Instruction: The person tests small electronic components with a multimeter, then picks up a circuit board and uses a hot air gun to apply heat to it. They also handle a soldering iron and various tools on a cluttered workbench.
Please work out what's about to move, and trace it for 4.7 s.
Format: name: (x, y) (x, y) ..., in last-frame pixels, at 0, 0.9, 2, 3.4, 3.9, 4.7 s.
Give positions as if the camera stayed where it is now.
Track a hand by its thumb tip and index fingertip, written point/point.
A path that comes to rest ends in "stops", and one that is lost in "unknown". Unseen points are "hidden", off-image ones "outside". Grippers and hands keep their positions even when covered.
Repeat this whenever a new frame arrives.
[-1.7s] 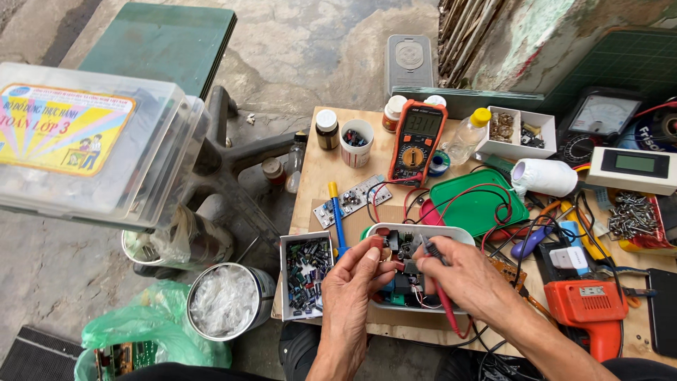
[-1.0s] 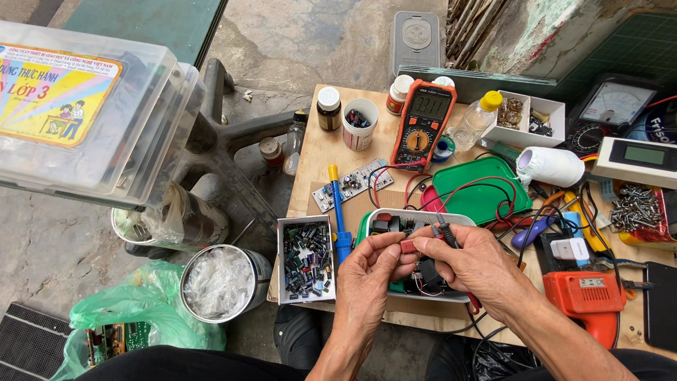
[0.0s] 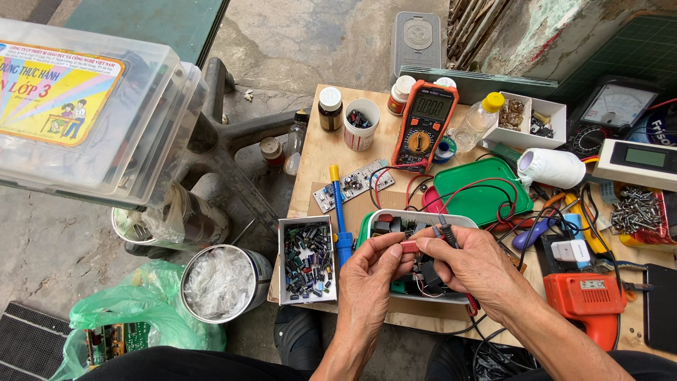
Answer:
red and black multimeter probes: (453, 246) (456, 232) (446, 235) (413, 344) stops
orange-handled pliers: (543, 296) (543, 296) (543, 296) (524, 294) (519, 294) (506, 293)
left hand: (398, 247)/(404, 236) (345, 226)/(350, 220) (400, 251)/(400, 240) (387, 246)/(385, 239) (413, 257)/(409, 242) (412, 262)/(408, 250)
right hand: (423, 241)/(409, 244) (423, 232)/(419, 235) (417, 239)/(411, 239) (532, 309)/(535, 289) (509, 304)/(525, 303) (505, 305)/(467, 314)

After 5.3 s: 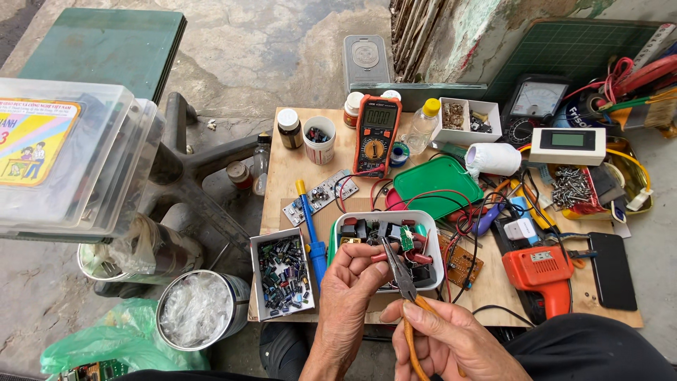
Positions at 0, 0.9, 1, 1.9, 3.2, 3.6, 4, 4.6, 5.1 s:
small red capacitor: (379, 257) (381, 252) (380, 252) (380, 256) (385, 260) (409, 222) (395, 131) (376, 136) (385, 153)
orange-handled pliers: (410, 297) (434, 288) (445, 282) (537, 298) (509, 283) (509, 283) (509, 283) hidden hidden
brown and green circuit board: (458, 264) (458, 264) (458, 264) (458, 264) (523, 258) (658, 164) (502, 88) (446, 90) (436, 102)
left hand: (385, 265)/(378, 255) (382, 259)/(381, 244) (381, 257)/(379, 241) (381, 260)/(378, 240) (384, 265)/(383, 250) (405, 225)/(407, 199) (396, 130)/(397, 120) (378, 133)/(377, 132) (385, 148)/(383, 149)
right hand: (406, 308)/(384, 316) (426, 300)/(396, 302) (441, 289)/(406, 290) (518, 326)/(508, 308) (544, 279)/(552, 283) (610, 183)/(622, 173) (477, 126)/(467, 102) (429, 139)/(425, 120) (423, 150)/(420, 125)

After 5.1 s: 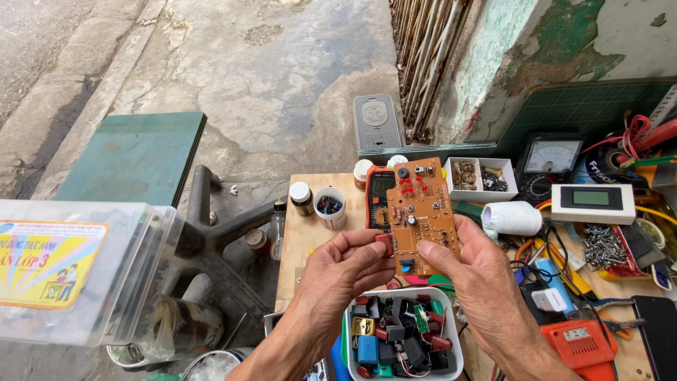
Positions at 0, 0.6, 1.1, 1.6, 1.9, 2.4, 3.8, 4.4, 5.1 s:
small red capacitor: (384, 244) (383, 246) (380, 247) (380, 245) (380, 246) (380, 245) (376, 242) (380, 240) (384, 258)
brown and green circuit board: (422, 217) (419, 219) (414, 223) (408, 225) (407, 226) (404, 225) (408, 222) (409, 223) (427, 259)
left hand: (383, 242)/(383, 238) (381, 245)/(379, 242) (383, 247)/(378, 245) (383, 249)/(380, 248) (385, 250)/(379, 249) (386, 252)/(380, 245) (380, 246)/(380, 241) (386, 248)/(391, 234) (389, 265)/(391, 238)
right hand: (422, 244)/(419, 211) (417, 248)/(416, 217) (412, 251)/(415, 220) (408, 256)/(414, 229) (409, 257)/(413, 230) (409, 253)/(411, 227) (406, 256)/(412, 223) (406, 252)/(406, 214) (480, 233)/(420, 203)

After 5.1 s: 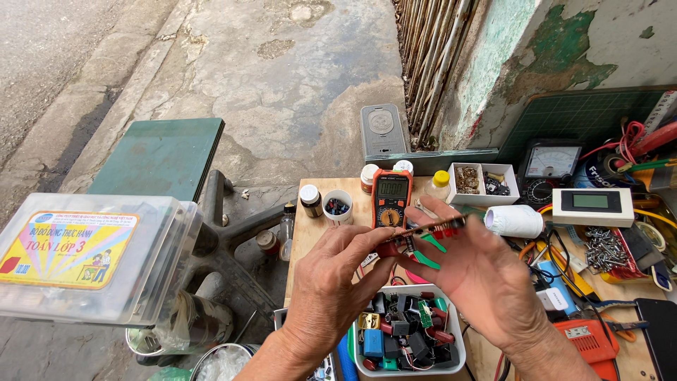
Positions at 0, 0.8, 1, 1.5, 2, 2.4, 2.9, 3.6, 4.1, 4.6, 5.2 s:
brown and green circuit board: (421, 230) (447, 310) (443, 304) (442, 308) (434, 311) (426, 317) (417, 318) (424, 313) (412, 313) stops
left hand: (392, 256)/(394, 229) (395, 319)/(419, 287) (386, 302)/(387, 279) (397, 307)/(406, 293) (401, 315)/(407, 304) (395, 313)/(400, 317) (392, 315)/(396, 316) (434, 341)/(432, 342) (434, 346)/(430, 352) (434, 348)/(430, 351) (435, 353)/(434, 335)
right hand: (473, 220)/(420, 197) (473, 325)/(434, 284) (475, 332)/(451, 289) (465, 343)/(465, 284) (451, 346)/(459, 292) (441, 349)/(448, 298) (446, 343)/(459, 296) (424, 355)/(426, 298) (423, 358)/(419, 309) (427, 358)/(426, 309) (425, 359)/(425, 310)

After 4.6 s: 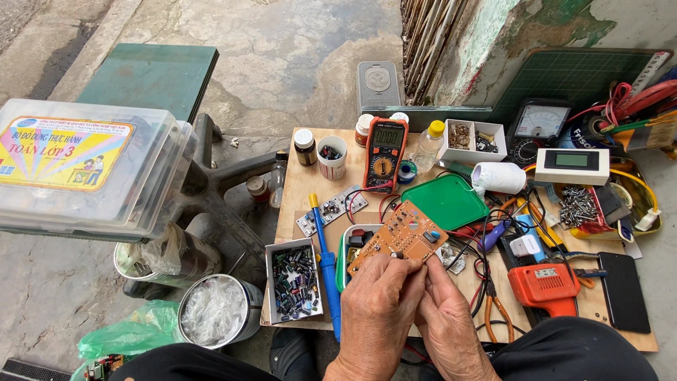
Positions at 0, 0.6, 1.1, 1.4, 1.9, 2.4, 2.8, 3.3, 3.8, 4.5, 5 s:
brown and green circuit board: (399, 242) (399, 246) (408, 252) (407, 253) (404, 259) (393, 258) (389, 257) (392, 256) (392, 256) (394, 261) (387, 258)
left hand: (419, 268)/(414, 270) (419, 273)/(419, 256) (404, 264)/(407, 244) (386, 251)/(386, 237) (378, 250)/(378, 238) (329, 257)/(321, 244) (334, 261)/(336, 257) (436, 276)/(438, 258) (345, 241)/(337, 223) (344, 269)/(350, 277) (340, 270)/(344, 269)
right hand: (409, 284)/(411, 245) (408, 284)/(410, 246) (403, 282)/(417, 241) (400, 283)/(426, 241) (386, 291)/(422, 241) (379, 284)/(410, 241) (376, 283)/(400, 245) (432, 268)/(423, 249) (476, 273)/(464, 270) (392, 272)/(436, 280) (392, 270)/(413, 281)

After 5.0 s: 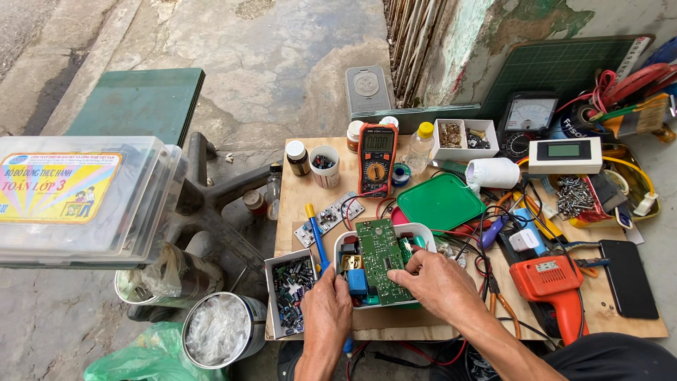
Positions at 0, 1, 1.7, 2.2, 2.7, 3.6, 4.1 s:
brown and green circuit board: (384, 261) (411, 258) (391, 277) (384, 282) (383, 274) (362, 269) (291, 279)
white plastic tub of components: (385, 266) (293, 184) (156, 65) (144, 72) (128, 80) stops
left hand: (338, 277)/(343, 276) (245, 196)/(255, 194) (112, 61)/(120, 70) unknown
right hand: (390, 273)/(411, 282) (431, 268)/(429, 274) (412, 281)/(408, 285) (403, 283)/(400, 291) (399, 281)/(403, 288) (407, 281)/(404, 285) (328, 316)/(338, 327)

